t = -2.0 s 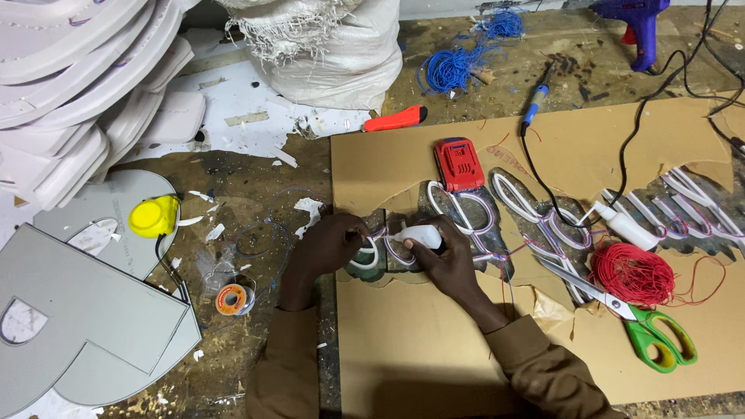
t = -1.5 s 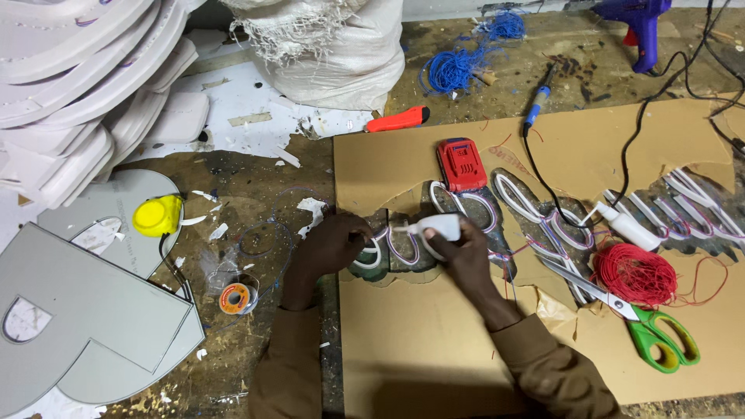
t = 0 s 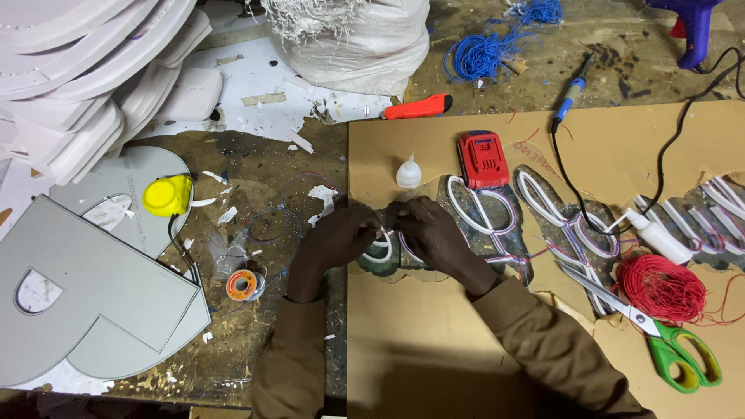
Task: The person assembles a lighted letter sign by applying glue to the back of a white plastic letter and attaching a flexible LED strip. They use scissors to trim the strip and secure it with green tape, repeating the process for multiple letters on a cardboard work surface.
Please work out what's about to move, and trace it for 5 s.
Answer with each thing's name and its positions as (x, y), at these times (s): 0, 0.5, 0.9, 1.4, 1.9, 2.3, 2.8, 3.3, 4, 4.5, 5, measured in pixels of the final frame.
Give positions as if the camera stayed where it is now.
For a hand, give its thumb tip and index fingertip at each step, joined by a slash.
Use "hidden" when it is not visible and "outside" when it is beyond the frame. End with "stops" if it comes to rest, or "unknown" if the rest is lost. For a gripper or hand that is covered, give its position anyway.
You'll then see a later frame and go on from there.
thin red and blue wire: (334, 200) (336, 200) (336, 199) (337, 200) (336, 200) (341, 215) (309, 199) (340, 205) (348, 219) stops
left hand: (377, 230)/(384, 229) (379, 233)/(375, 230) (380, 233)/(380, 232) (378, 229)/(382, 235) (377, 233)/(380, 234) (330, 217)/(338, 209) (255, 178)/(252, 174) (374, 235)/(377, 222) (387, 252)/(385, 244) stops

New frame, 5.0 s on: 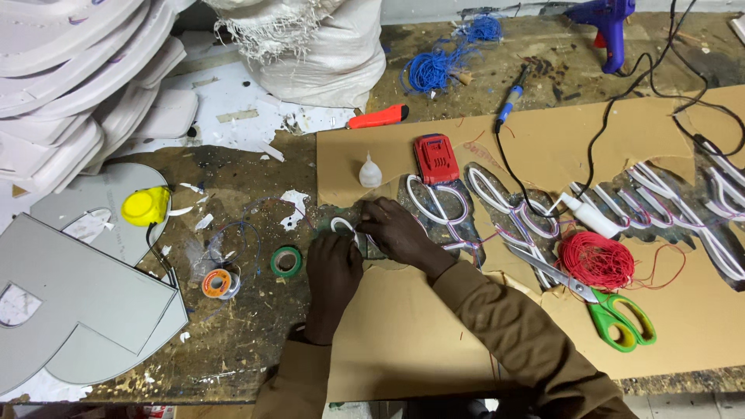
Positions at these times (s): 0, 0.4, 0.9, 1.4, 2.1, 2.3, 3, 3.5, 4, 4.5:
small translucent glue bottle: (370, 173) (370, 173) (381, 188) (404, 223) (398, 226) (399, 227) (401, 229) (405, 225) (378, 187) (370, 174)
right hand: (366, 231)/(361, 232) (380, 207)/(382, 181) (387, 188)/(382, 172) (394, 234)/(401, 217) (389, 236)/(393, 223) (389, 234)/(393, 221) (391, 238)/(395, 223) (395, 232)/(400, 217) (371, 199)/(370, 171) (373, 211)/(371, 206)

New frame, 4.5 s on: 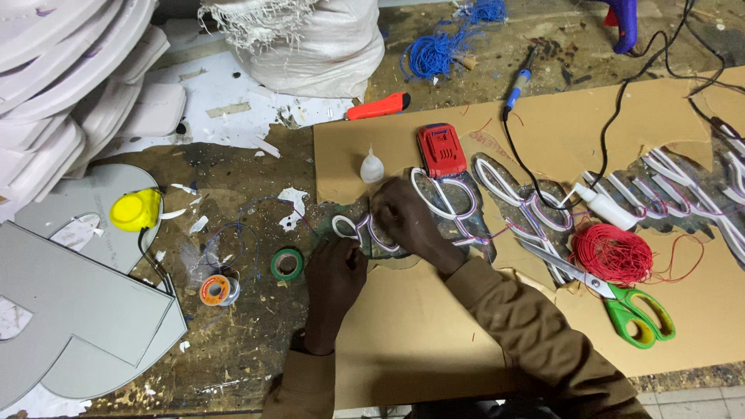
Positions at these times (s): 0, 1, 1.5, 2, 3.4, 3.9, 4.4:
thin red and blue wire: (307, 220) (312, 220) (315, 223) (319, 224) (274, 289) stops
left hand: (359, 253)/(358, 248) (362, 261)/(361, 251) (358, 264)/(361, 251) (359, 262)/(361, 252) (351, 271)/(353, 260) (352, 260)/(357, 251) (348, 264)/(354, 260)
right hand: (376, 209)/(375, 203) (356, 232)/(354, 222) (360, 232)/(353, 218) (362, 229)/(366, 230) (357, 233)/(356, 220) (354, 240)/(350, 232) (353, 233)/(350, 232)

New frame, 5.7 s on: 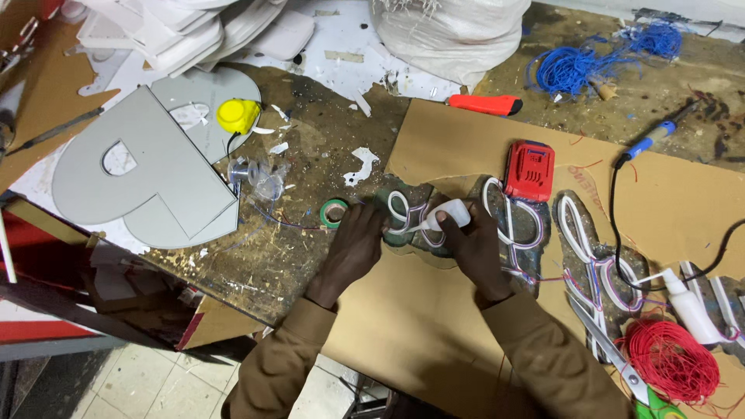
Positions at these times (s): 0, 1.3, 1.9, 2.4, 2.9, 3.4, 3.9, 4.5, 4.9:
small translucent glue bottle: (449, 214) (448, 217) (477, 199) (456, 178) stops
left hand: (383, 229)/(385, 226) (389, 224)/(390, 226) (392, 234)/(391, 235) (386, 238)/(396, 238) (387, 241)/(393, 242) (385, 239)/(392, 240) (388, 235)/(391, 232) (388, 229)/(387, 229) (380, 234)/(384, 232)
right hand: (441, 214)/(449, 216) (442, 216)/(448, 213) (468, 201)/(478, 194) (448, 190)/(475, 149) (424, 246)/(415, 236) stops

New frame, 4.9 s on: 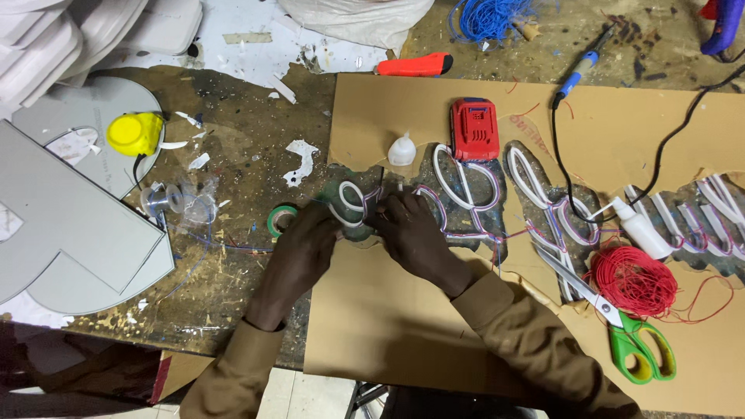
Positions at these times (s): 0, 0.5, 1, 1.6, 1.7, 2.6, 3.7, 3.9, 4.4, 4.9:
thin red and blue wire: (256, 249) (264, 248) (266, 247) (272, 241) (272, 241) (272, 241) (263, 240) (261, 241) (251, 241) (253, 242)
left hand: (338, 230)/(342, 226) (344, 231)/(339, 224) (348, 219)/(347, 211) (352, 226)/(353, 220) (350, 224)/(349, 216) (348, 228)/(344, 229) (351, 223)/(343, 223) (352, 223)/(343, 223) (350, 223)/(344, 214) (345, 221)/(342, 220)
right hand: (382, 232)/(374, 224) (384, 232)/(372, 222) (379, 230)/(369, 223) (378, 227)/(370, 225) (380, 224)/(371, 222) (382, 227)/(369, 223) (383, 223)/(362, 211) (379, 229)/(355, 222) (379, 233)/(362, 221) (380, 237)/(364, 231)

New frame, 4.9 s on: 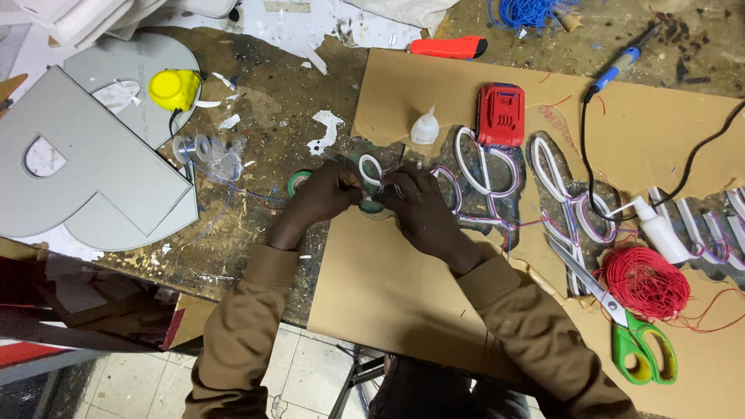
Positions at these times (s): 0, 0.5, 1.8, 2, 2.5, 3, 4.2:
small translucent glue bottle: (425, 128) (425, 128) (423, 127) (417, 126) (415, 154) (409, 158) (423, 129)
thin red and blue wire: (275, 200) (272, 200) (261, 193) (260, 194) (262, 190) (265, 186) (328, 189)
left hand: (363, 192)/(361, 191) (364, 195)/(362, 189) (349, 190)/(353, 183) (352, 188)/(354, 187) (352, 198)/(356, 198) (348, 202)/(348, 197) (327, 196)/(328, 188)
right hand: (396, 209)/(381, 201) (395, 206)/(377, 198) (413, 139)/(441, 97) (407, 137)/(412, 108) (408, 154)/(413, 152) (400, 163)/(402, 156) (440, 151)/(460, 125)

